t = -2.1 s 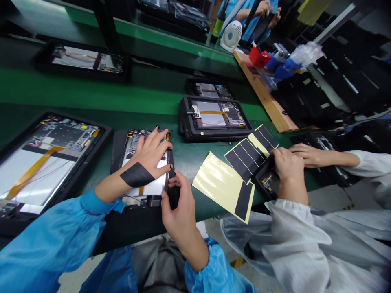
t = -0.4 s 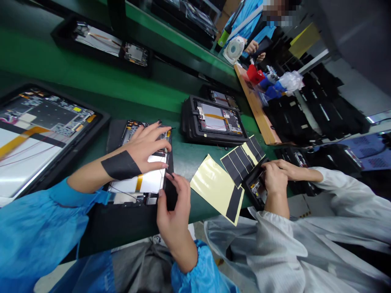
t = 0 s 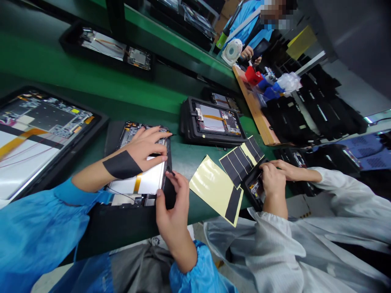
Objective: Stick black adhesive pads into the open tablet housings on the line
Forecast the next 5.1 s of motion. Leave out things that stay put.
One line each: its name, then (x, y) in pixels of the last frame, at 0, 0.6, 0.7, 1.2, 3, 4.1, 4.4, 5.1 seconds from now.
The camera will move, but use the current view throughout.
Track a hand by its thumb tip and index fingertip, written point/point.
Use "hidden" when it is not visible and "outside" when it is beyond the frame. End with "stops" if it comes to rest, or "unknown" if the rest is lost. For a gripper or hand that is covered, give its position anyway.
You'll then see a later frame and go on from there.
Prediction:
open tablet housing in black foam tray: (138, 165) (138, 166) (137, 166) (133, 165) (136, 166) (138, 170) (141, 170) (146, 172)
left hand: (165, 156)/(161, 161) (165, 157)/(164, 163) (166, 159)/(164, 165) (167, 158)/(162, 163) (165, 149)/(169, 148) (169, 158)/(180, 149) stops
right hand: (162, 191)/(170, 173) (163, 191)/(171, 172) (163, 191)/(172, 172) (165, 190)/(172, 171) (162, 191)/(168, 171) (161, 192)/(168, 172) (161, 193)/(167, 174) (163, 167)/(163, 171)

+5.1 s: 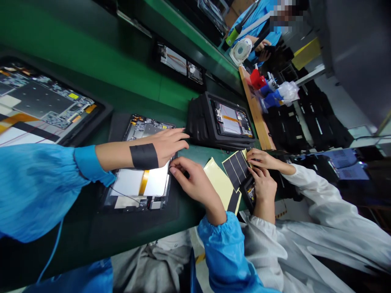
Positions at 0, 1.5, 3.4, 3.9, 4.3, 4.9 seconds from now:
open tablet housing in black foam tray: (144, 168) (140, 166) outside stops
open tablet housing in black foam tray: (179, 64) (179, 64) (179, 64) (156, 102) (142, 125) (128, 147)
right hand: (171, 168)/(170, 173) (152, 191)/(164, 165) unknown

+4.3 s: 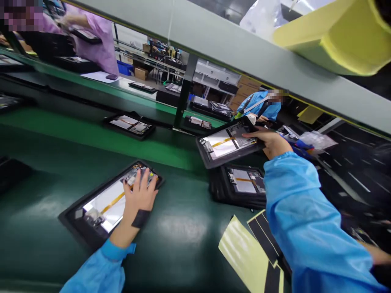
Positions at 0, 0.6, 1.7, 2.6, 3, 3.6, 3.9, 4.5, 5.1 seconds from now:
open tablet housing in black foam tray: (193, 176) (171, 205) (168, 202) stops
small wired speaker module: hidden hidden (170, 269) (171, 250) (172, 250) (170, 254) (164, 256) (149, 251) (152, 268)
left hand: (155, 188)/(159, 176) (135, 195)/(147, 179) (173, 263)/(166, 233) (174, 258)/(169, 226) (172, 256)/(172, 226) (171, 255)/(170, 240) (165, 262)/(165, 245) (151, 253)/(150, 225) (155, 261)/(153, 228)

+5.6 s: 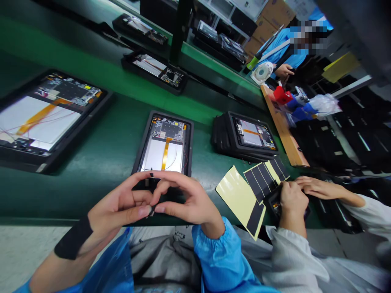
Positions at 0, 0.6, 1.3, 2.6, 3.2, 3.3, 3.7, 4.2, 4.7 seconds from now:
small wired speaker module: (152, 211) (160, 203) (157, 175) (172, 176) (173, 176) (173, 176) (174, 178) (178, 176) (178, 176)
small black adhesive strip: hidden hidden (121, 164) hidden hidden hidden (164, 155) (164, 171) (161, 167)
left hand: (153, 203)/(154, 174) (155, 199)/(158, 180) (127, 185)/(121, 159) (166, 170)/(172, 159) (167, 168)/(172, 154) (168, 168)/(172, 154) (169, 172)/(166, 162) (166, 179)/(172, 178) (169, 181)/(170, 179)
right hand: (153, 212)/(148, 174) (165, 205)/(159, 176) (158, 178)/(152, 155) (176, 183)/(174, 165) (177, 180)/(179, 161) (177, 180)/(178, 162) (177, 180)/(184, 162) (190, 184)/(186, 173) (187, 185)/(178, 177)

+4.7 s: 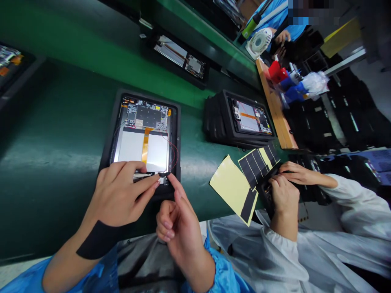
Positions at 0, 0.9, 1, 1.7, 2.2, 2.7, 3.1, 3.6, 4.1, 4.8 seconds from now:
small black adhesive strip: (141, 166) (132, 159) (131, 158) hidden hidden (142, 138) (137, 143) (141, 143) (152, 146) (156, 144)
left hand: (153, 182)/(156, 179) (149, 183)/(158, 175) (150, 182)/(159, 176) (161, 182)/(168, 180) (160, 174)/(167, 177) (150, 176)/(160, 177) (150, 182)/(157, 176) (148, 178)/(160, 177) (157, 181)/(168, 180) (158, 176)/(166, 178)
right hand: (174, 189)/(165, 174) (170, 191)/(166, 174) (170, 191)/(166, 174) (154, 206)/(163, 174) (169, 196)/(168, 176) (161, 200)/(167, 175) (157, 202)/(163, 177) (153, 201)/(158, 175) (171, 205)/(167, 187) (173, 195)/(165, 186)

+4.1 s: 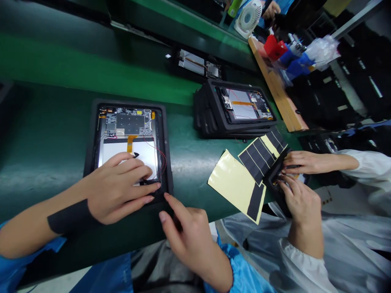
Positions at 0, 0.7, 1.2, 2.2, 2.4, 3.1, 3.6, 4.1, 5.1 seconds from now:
small black adhesive strip: (136, 155) (140, 151) (151, 165) (200, 226) (189, 180) hidden hidden hidden (149, 177)
left hand: (146, 190)/(159, 188) (146, 186)/(158, 185) (133, 195)/(147, 157) (140, 199)/(130, 167) (150, 163)/(157, 154) (168, 153)/(159, 152) (160, 139)/(154, 141) (159, 154)/(157, 162) (148, 148)/(157, 159)
right hand: (162, 215)/(161, 195) (167, 202)/(159, 194) (178, 193)/(167, 178) (215, 218)/(211, 227) (198, 178)/(194, 174) (155, 201)/(144, 189) (164, 196)/(156, 183) (154, 205)/(145, 192) (152, 199)/(147, 180)

